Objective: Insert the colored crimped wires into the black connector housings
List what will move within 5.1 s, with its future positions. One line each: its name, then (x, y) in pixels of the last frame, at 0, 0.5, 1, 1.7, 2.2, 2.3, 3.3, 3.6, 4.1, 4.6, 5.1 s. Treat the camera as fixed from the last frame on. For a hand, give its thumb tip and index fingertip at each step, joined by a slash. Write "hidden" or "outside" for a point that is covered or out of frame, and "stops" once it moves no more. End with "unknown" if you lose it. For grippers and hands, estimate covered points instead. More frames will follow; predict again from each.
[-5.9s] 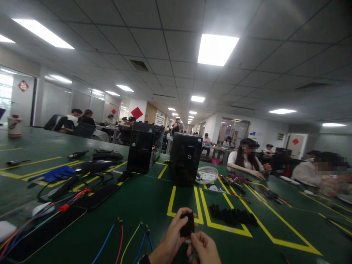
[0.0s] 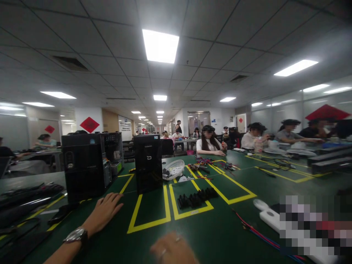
black connector housing: (182, 202) (188, 201) (168, 212) (160, 220) (164, 221) (164, 222) (167, 221) (168, 221) (170, 222) (171, 226) (165, 228)
left hand: (123, 204)/(125, 197) (195, 206)/(191, 197) (181, 218)/(172, 204) (168, 211)/(168, 204) (167, 208)/(170, 201) (167, 208)/(172, 202) (169, 206)/(175, 203) (170, 208)/(174, 204) (169, 210)/(174, 207) (170, 212)/(176, 208) (165, 211)/(171, 209)
right hand: (165, 248)/(163, 239) (237, 212)/(238, 212) (194, 200)/(194, 203) (173, 218)/(179, 226) (175, 220)/(182, 227) (175, 220)/(182, 227) (176, 217)/(183, 226) (177, 216)/(183, 228) (180, 224)/(184, 233) (177, 228)/(178, 238) (174, 239)/(173, 252)

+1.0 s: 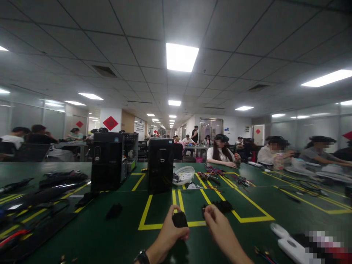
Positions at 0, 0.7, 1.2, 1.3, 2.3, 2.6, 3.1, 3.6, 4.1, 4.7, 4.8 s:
black connector housing: (180, 219) (173, 226) (176, 227) (176, 228) (181, 227) (181, 227) (183, 230) (184, 233) (177, 234) stops
left hand: (190, 229)/(181, 213) (177, 218)/(177, 211) (177, 215)/(179, 208) (177, 215)/(181, 210) (180, 214)/(184, 212) (180, 215)/(183, 213) (179, 218)/(184, 215) (180, 220)/(185, 217) (174, 218)/(180, 218) stops
right hand: (205, 213)/(204, 216) (183, 227)/(188, 236) (184, 229)/(190, 239) (184, 230)/(190, 239) (186, 226)/(191, 238) (186, 226)/(191, 240) (188, 235)/(191, 245) (185, 238)/(185, 249) (182, 250)/(180, 263) (184, 254)/(181, 262) (184, 255)/(181, 263)

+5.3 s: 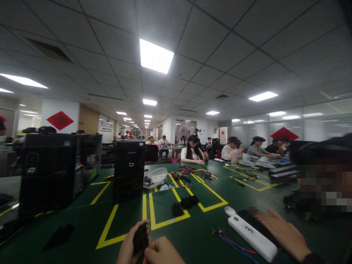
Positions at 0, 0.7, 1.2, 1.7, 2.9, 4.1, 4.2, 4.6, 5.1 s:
black connector housing: (140, 239) (140, 238) (139, 238) (144, 225) (144, 223) (154, 218) (154, 218) (155, 213) (152, 205)
red crimped wire: hidden hidden hidden (150, 239) (150, 239) (158, 228) (159, 232) (159, 227) (155, 220)
left hand: (142, 221)/(149, 221) (142, 221)/(149, 221) (141, 223)/(146, 221) (144, 211)/(150, 208) (145, 209)/(151, 210) unknown
right hand: (150, 255)/outside (149, 255)/outside (148, 254)/outside (147, 228)/(148, 243) (148, 230)/(147, 249) (156, 224)/(155, 239) (156, 226)/(156, 241) (159, 218)/(159, 233) (154, 219)/(154, 234)

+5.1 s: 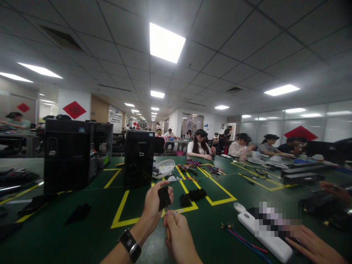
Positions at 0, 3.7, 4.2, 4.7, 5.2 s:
black connector housing: (164, 197) (164, 206) (162, 203) (159, 214) (162, 205)
red crimped wire: (167, 213) (165, 221) (165, 216) (163, 226) (164, 219)
left hand: (164, 188)/(168, 187) (163, 193)/(166, 192) (162, 191)/(166, 191) (160, 191)/(165, 193) (159, 189)/(166, 190)
right hand: (166, 212)/(165, 226) (165, 218)/(164, 237) (163, 218)/(163, 236) (163, 218)/(162, 237) (162, 215)/(159, 230)

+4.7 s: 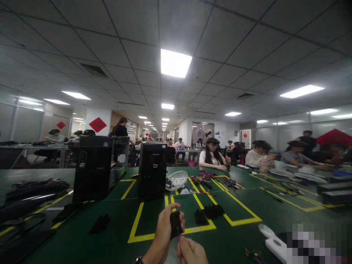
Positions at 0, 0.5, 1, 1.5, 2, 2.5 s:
black connector housing: (175, 224) (178, 215) (177, 220) (179, 212) (164, 216) (143, 220)
red crimped wire: (180, 237) (180, 229) (181, 232) (183, 227) (186, 221) (170, 253)
left hand: (175, 200)/(180, 202) (174, 198)/(180, 199) (177, 200)/(180, 200) (179, 199)/(182, 199) (168, 200)/(170, 200) (147, 201)/(148, 208)
right hand: (179, 228)/(179, 249) (178, 226)/(176, 241) (181, 223)/(181, 243) (184, 225)/(182, 243) (184, 222)/(182, 240) (169, 252)/(167, 250)

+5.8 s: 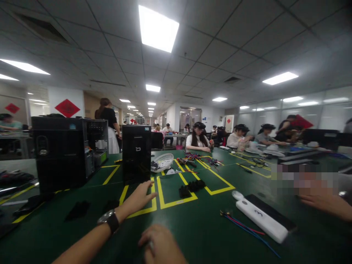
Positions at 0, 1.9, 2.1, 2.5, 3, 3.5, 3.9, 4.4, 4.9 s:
black connector housing: hidden hidden (143, 210) (157, 209) (152, 206) (154, 208) stops
thin crimped wire: hidden hidden hidden (217, 189) (159, 212) (163, 211) (163, 215) stops
right hand: (164, 241)/(152, 232) (231, 214)/(225, 212) (230, 212)/(223, 209) (217, 185)/(213, 184) (159, 207)/(163, 215) (160, 211)/(166, 216) (160, 214)/(167, 217) (162, 216)/(167, 219) (160, 215)/(164, 218)

